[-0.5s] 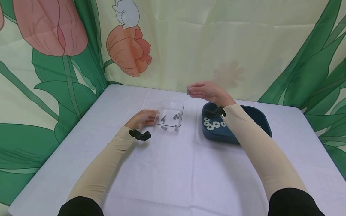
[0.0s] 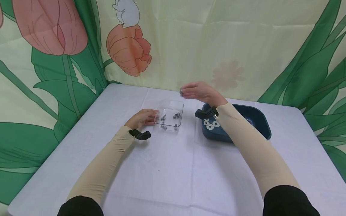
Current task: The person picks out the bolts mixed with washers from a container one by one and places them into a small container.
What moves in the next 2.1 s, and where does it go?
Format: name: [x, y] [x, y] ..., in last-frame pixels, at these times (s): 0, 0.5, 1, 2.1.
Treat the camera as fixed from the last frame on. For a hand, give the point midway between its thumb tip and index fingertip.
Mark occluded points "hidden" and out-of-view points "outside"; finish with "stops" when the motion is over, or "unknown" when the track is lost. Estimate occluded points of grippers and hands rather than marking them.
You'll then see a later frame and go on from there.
small metal bolt: [181, 94] [177, 97] [175, 103] [171, 120]
right hand: [184, 90] [179, 95] [177, 100] [177, 101]

